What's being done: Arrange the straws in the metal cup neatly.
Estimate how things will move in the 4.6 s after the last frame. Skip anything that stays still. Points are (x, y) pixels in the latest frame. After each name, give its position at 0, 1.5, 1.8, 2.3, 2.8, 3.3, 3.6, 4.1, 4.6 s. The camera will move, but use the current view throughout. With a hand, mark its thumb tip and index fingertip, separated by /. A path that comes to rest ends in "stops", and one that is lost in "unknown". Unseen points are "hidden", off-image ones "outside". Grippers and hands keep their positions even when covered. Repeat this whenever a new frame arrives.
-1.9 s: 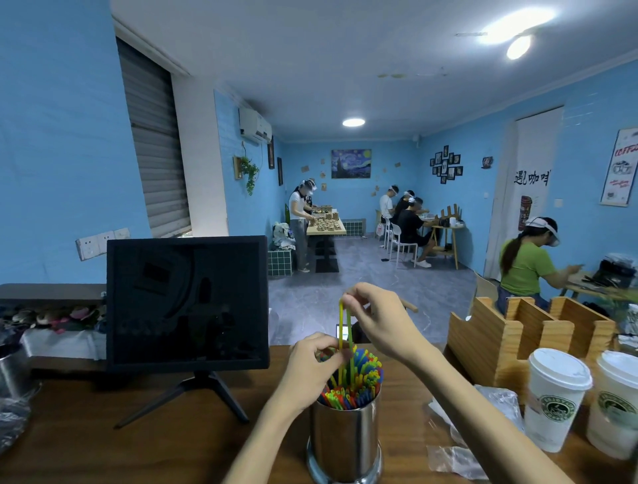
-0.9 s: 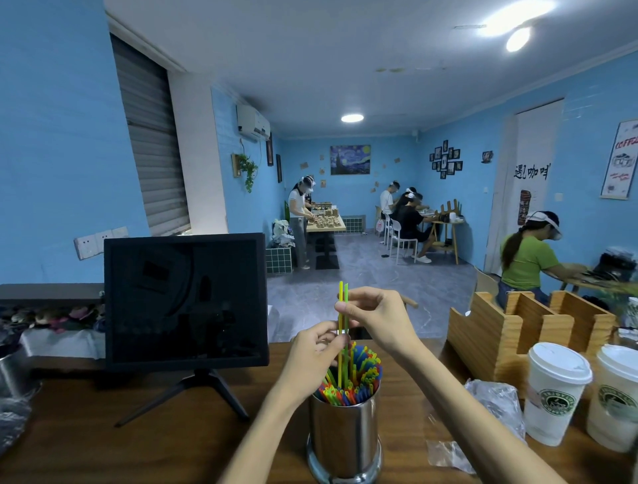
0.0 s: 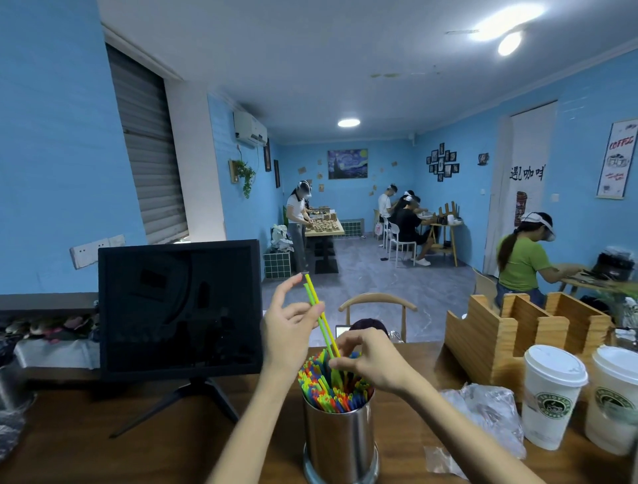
left hand: (322, 303)/(303, 277) (317, 405)/(328, 389) (324, 400)/(325, 371) (323, 394)/(325, 377) (318, 403)/(328, 373) (321, 395)/(325, 381) (319, 395)/(322, 382) (317, 398)/(321, 379) (320, 397)/(325, 372)
right hand: (328, 363)/(339, 361) (321, 394)/(326, 380) (334, 375)/(328, 379) (318, 396)/(326, 386) (338, 398)/(330, 383) (322, 404)/(331, 388) (320, 402)/(330, 393) (320, 395)/(328, 394) (314, 390)/(324, 390)

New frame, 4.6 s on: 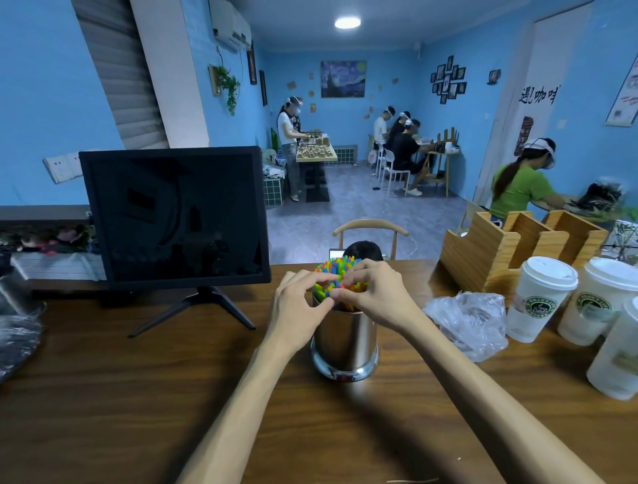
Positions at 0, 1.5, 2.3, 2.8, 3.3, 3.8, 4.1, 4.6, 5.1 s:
bunch of red and blue straws: hidden (336, 265) (347, 248) (344, 255) (317, 203) (376, 205) (369, 230) (372, 229) (359, 247)
left hand: (333, 297)/(339, 275) (320, 231)/(324, 221) (333, 215)/(337, 203) (339, 224)/(338, 209) (274, 185)/(265, 174) (339, 249)/(331, 245) (338, 271)/(341, 266) (343, 303)/(341, 293) (343, 300)/(342, 284)
right hand: (328, 291)/(337, 291) (345, 273)/(352, 271) (340, 212)/(343, 210) (342, 212)/(346, 215) (360, 254)/(359, 239) (369, 209)/(365, 214) (361, 234)/(373, 200) (365, 233)/(394, 179) (354, 256)/(363, 204)

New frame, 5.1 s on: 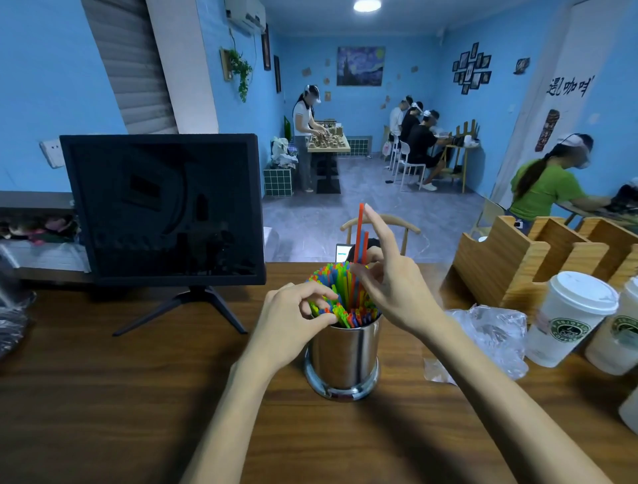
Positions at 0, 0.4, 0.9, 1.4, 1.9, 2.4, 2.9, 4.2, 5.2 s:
bunch of red and blue straws: (359, 255) (365, 254) (361, 274) hidden hidden hidden hidden hidden hidden
left hand: (338, 316)/(337, 298) (335, 318)/(335, 293) (343, 322)/(342, 302) (337, 319)/(343, 303) (343, 321)/(343, 306) (348, 323)/(349, 306) (344, 313)/(343, 299) (338, 289)/(336, 267) (350, 271)/(343, 247)
right hand: (353, 265)/(366, 206) (358, 270)/(384, 199) (347, 286)/(343, 281) (351, 285)/(351, 284) (354, 284)/(349, 277) (356, 286)/(351, 281) (357, 286)/(353, 283) (336, 298)/(348, 301) (341, 280)/(333, 276)

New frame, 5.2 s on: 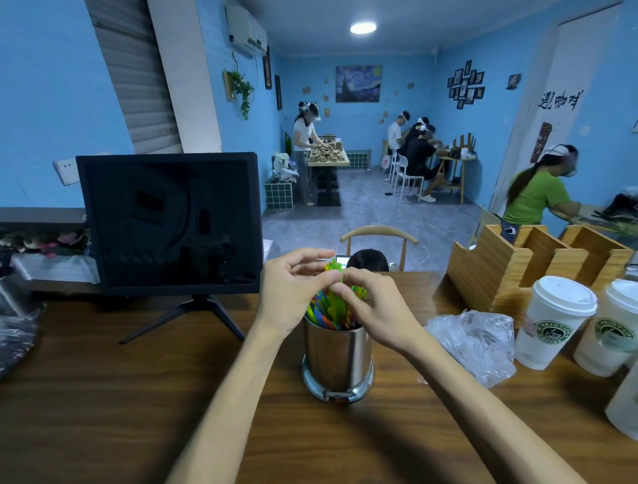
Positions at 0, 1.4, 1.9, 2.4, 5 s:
metal cup of colorful straws: (337, 357) (337, 357) (337, 357) (337, 357) (319, 365)
bunch of green and yellow straws: (336, 284) (345, 232) (358, 235) (359, 260) hidden
left hand: (341, 276)/(334, 253) (295, 247)/(288, 241) (320, 275)/(312, 268) (323, 289)/(326, 275) (268, 293)/(283, 286)
right hand: (333, 284)/(326, 281) (383, 220)/(372, 218) (364, 211)/(360, 217) (348, 243)/(352, 240) (357, 301)/(339, 296)

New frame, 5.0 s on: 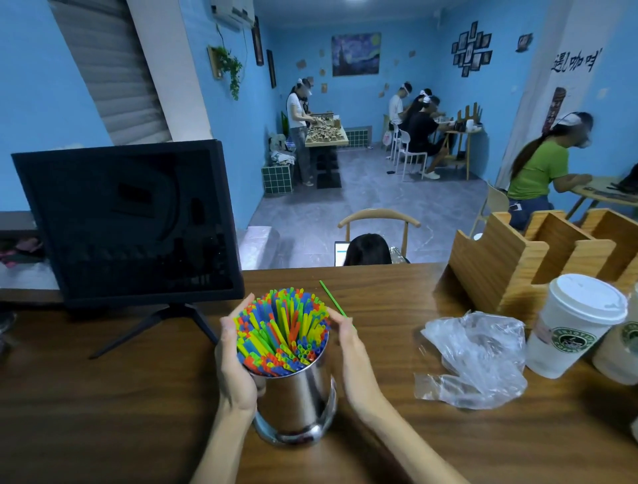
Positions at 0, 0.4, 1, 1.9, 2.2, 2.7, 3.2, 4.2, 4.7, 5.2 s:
metal cup of colorful straws: (291, 397) (298, 397) (307, 398) (322, 395) (322, 393) (316, 397) stops
single green straw: (334, 300) (334, 299) (339, 236) (333, 287) hidden hidden hidden hidden hidden hidden
bunch of yellow and red straws: hidden hidden hidden hidden hidden hidden hidden (314, 245) (332, 265) hidden
right hand: (336, 318)/(318, 308) (331, 307)/(349, 305) (344, 252)/(338, 249) (311, 278)/(318, 238) (293, 292)/(288, 285) (314, 309)/(301, 289) (317, 312)/(302, 294) (371, 250)/(363, 254) (327, 223)/(329, 216) (310, 308)/(316, 302)

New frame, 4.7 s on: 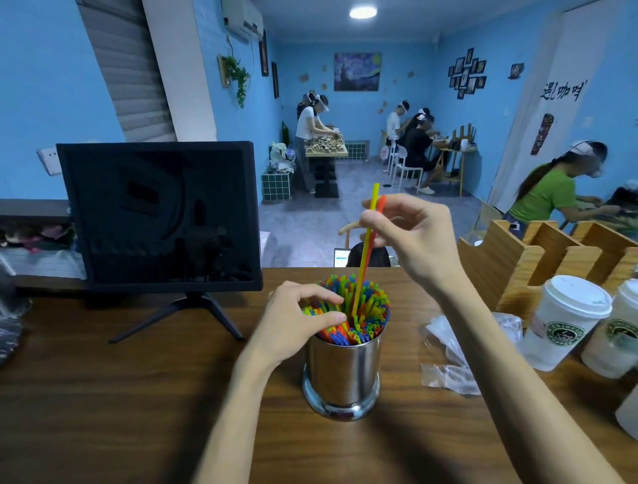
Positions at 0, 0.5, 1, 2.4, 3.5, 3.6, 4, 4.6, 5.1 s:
single green straw: hidden hidden (342, 290) (354, 226) hidden hidden hidden hidden hidden
left hand: (344, 315)/(340, 299) (317, 283)/(322, 278) (335, 272)/(339, 268) (323, 290)/(327, 276) (317, 285)/(317, 284) (318, 285)/(317, 286) (311, 275)/(318, 269) (327, 288)/(336, 278) (317, 285)/(324, 277)
right hand: (364, 215)/(365, 209) (340, 293)/(344, 288) (355, 277)/(351, 290) (347, 218)/(354, 199) (344, 276)/(339, 271) (345, 276)/(338, 276) (347, 278)/(340, 277) (365, 289)/(347, 278) (367, 291)/(349, 274)

